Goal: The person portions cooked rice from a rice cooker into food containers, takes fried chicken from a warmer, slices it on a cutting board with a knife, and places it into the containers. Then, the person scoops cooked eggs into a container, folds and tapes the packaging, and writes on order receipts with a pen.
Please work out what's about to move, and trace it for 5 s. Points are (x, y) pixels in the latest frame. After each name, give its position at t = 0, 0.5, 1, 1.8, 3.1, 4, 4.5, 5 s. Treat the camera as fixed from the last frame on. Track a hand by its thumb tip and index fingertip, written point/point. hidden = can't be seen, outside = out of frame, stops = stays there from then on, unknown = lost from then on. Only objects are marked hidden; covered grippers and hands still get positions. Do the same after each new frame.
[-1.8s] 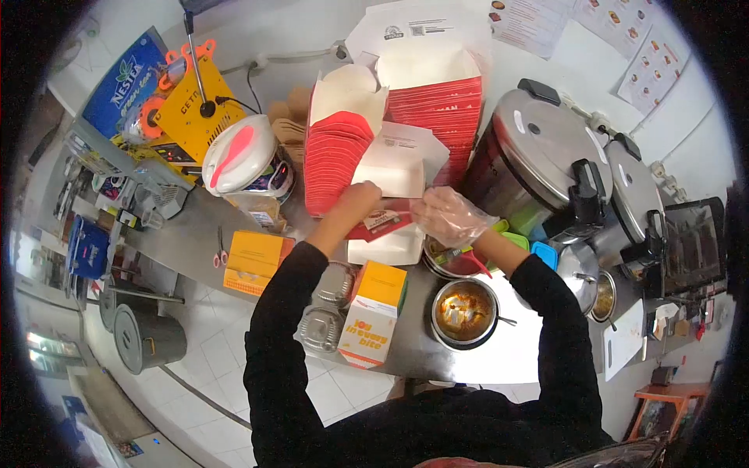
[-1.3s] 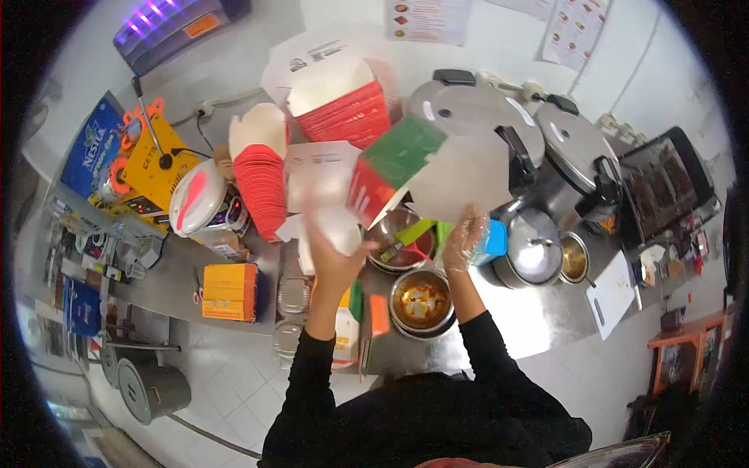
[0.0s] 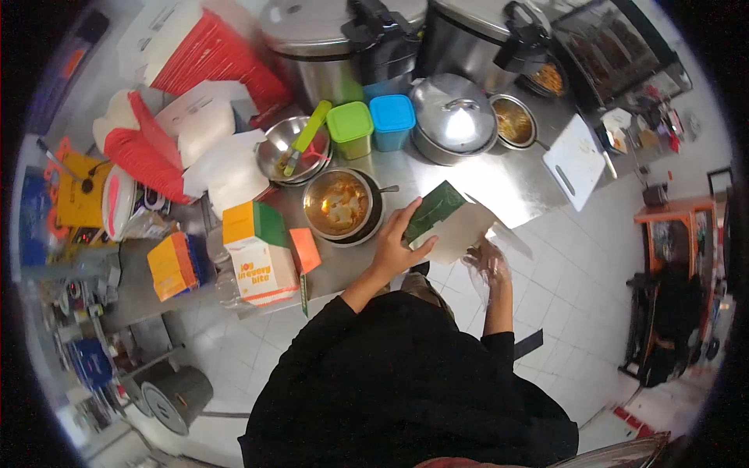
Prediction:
green and red paper takeaway box: (454, 225) (453, 212) (455, 202) (476, 193) stops
silver rice cooker lid with black handle: (488, 6) (488, 6) (488, 6) (488, 6) outside outside (486, 7) (490, 4)
wrapped white rice ball: hidden hidden hidden hidden hidden (452, 1) (525, 182) (500, 187)
left hand: (433, 238)/(419, 199) (435, 223)/(411, 188) (438, 229)/(400, 199) (232, 253)/(218, 235) outside unknown
right hand: (485, 238)/(471, 237) (502, 223)/(488, 222) (490, 213)/(489, 209) (486, 222)/(489, 220) (595, 86)/(592, 87) (448, 8)/outside (537, 199)/(519, 183) (563, 190)/(561, 179)

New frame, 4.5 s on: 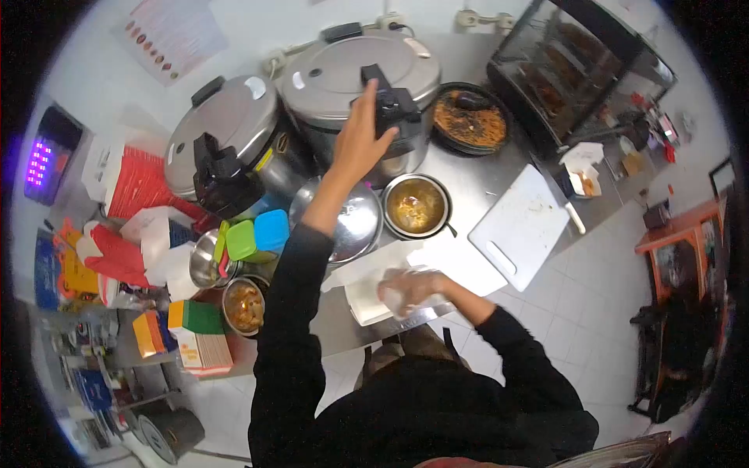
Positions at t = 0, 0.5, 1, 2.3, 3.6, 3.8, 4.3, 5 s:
wrapped white rice ball: (394, 292) (380, 292) (369, 291) stops
left hand: (402, 133)/(374, 83) (466, 254)/(467, 230) (557, 253)/(560, 247) (504, 313)/(501, 307) (547, 281)/(542, 286) (546, 280)/(541, 286) (555, 272)/(550, 277) (554, 263)/(549, 269)
right hand: (404, 313)/(383, 297) (461, 291)/(458, 278) (605, 113)/(608, 108) (582, 119)/(578, 112) (609, 199)/(612, 195) (612, 202)/(612, 200) (613, 153)/(615, 142) (605, 118)/(604, 108)

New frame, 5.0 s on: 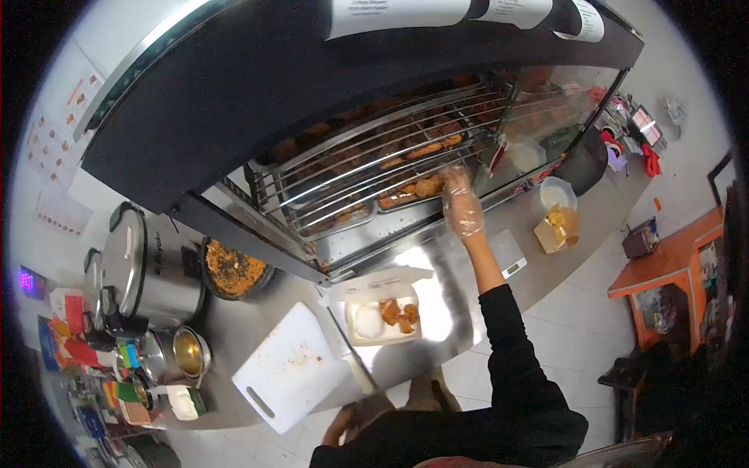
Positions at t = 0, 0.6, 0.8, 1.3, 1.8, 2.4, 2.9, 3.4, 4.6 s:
fried chicken piece: hidden (420, 188) (418, 186) (404, 220) (330, 309) (243, 259) stops
fried chicken piece: hidden hidden hidden (438, 182) (438, 182) (438, 182) (447, 175) (431, 185) (215, 256)
left hand: (354, 406)/(358, 407) (375, 404)/(375, 404) (374, 403)/(377, 403) (374, 403)/(376, 402) (372, 409)/(375, 409) (354, 420)/(357, 418) (368, 410)/(370, 408) (376, 410)/(379, 409) (367, 411)/(370, 410)
right hand: (440, 194)/(439, 173) (400, 193)/(405, 178) (399, 190)/(409, 179) (416, 236)/(408, 225) (335, 316)/(327, 317) (295, 305)/(291, 300) (428, 184)/(435, 172) (416, 199)/(421, 179) (239, 307)/(241, 304)

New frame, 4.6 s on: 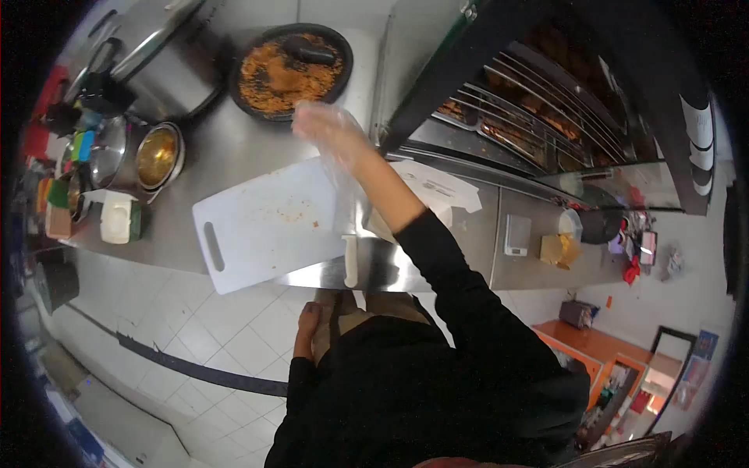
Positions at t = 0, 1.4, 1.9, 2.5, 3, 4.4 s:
left hand: (319, 303)/(319, 303) (424, 328)/(420, 324) (415, 316)/(412, 312) (413, 317)/(410, 313) (415, 325)/(414, 325) (416, 340)/(416, 337)
right hand: (308, 117)/(302, 117) (516, 105)/(527, 90) (516, 132)/(521, 128) (507, 138)/(520, 131) (501, 140)/(509, 130) (535, 106)/(537, 97)

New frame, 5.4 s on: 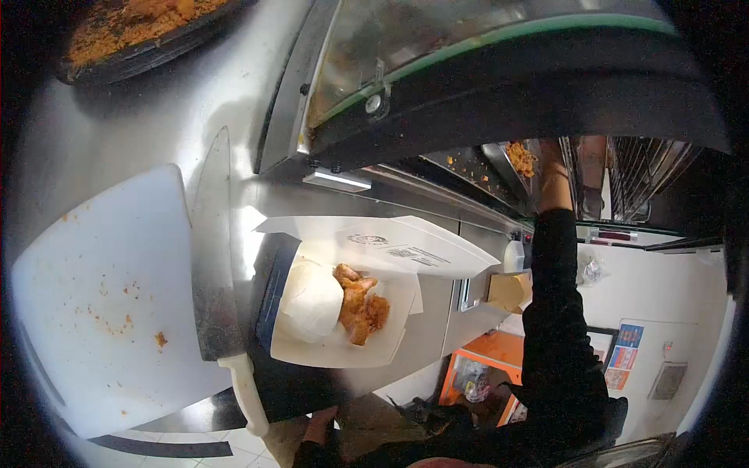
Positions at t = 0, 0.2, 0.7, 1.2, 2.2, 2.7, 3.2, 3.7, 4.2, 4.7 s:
large fried chicken piece: hidden hidden (529, 162) (531, 184) (598, 305) (602, 334) (598, 349) (608, 364) (588, 424) hidden
left hand: (334, 407)/(335, 407) (334, 404)/(332, 402) (333, 398)/(331, 396) (316, 390)/(314, 386) (301, 395)/(293, 389) (308, 384)/(298, 378) (311, 383)/(302, 378) (310, 386)/(300, 381) (271, 427)/(266, 415) (87, 437)/(88, 432)
right hand: (529, 128)/(530, 117) (527, 130)/(528, 118) (521, 162)/(519, 147) (514, 177)/(517, 176) (598, 314)/(590, 288) (606, 337)/(598, 314) (603, 349)/(597, 332) (615, 355)/(606, 347) (625, 389)/(588, 403) unknown

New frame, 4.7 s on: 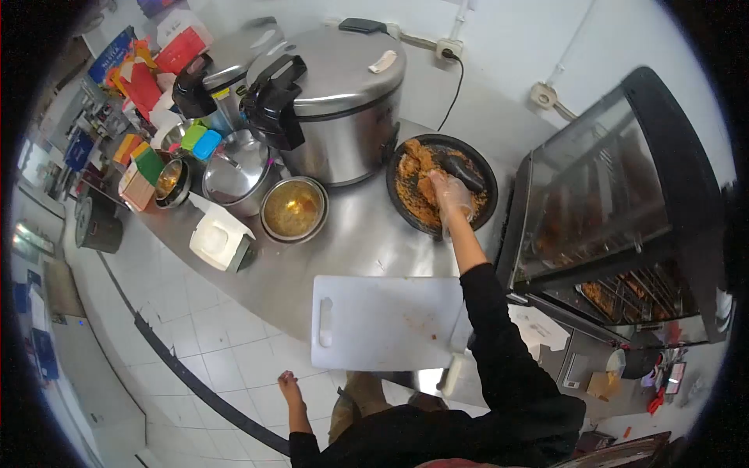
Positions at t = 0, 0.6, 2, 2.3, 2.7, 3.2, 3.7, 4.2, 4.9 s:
fried chicken piece: (428, 191) (424, 174) (405, 164) stops
large fried chicken piece: (442, 194) (410, 184) (410, 184) (410, 184) (410, 184) (410, 184) (410, 184) (427, 168) (243, 228)
black stone pestle: (463, 172) (463, 172) (439, 157) (431, 152) (413, 177) (446, 168) (417, 180) (430, 161) (430, 161)
left hand: (290, 372)/(289, 371) (277, 303)/(277, 327) (282, 301)/(267, 327) (285, 299)/(266, 327) (284, 301)/(267, 328) (285, 302)/(265, 325) (283, 302)/(266, 329) (283, 299)/(265, 327) (258, 302)/(275, 314)
right hand: (432, 179)/(442, 184) (421, 185)/(431, 163) (420, 172)/(438, 147) (412, 154)/(437, 144) (404, 175)/(424, 167) (436, 171)/(448, 162) (411, 194)/(408, 178) (426, 173)/(425, 155) (263, 223)/(268, 213)

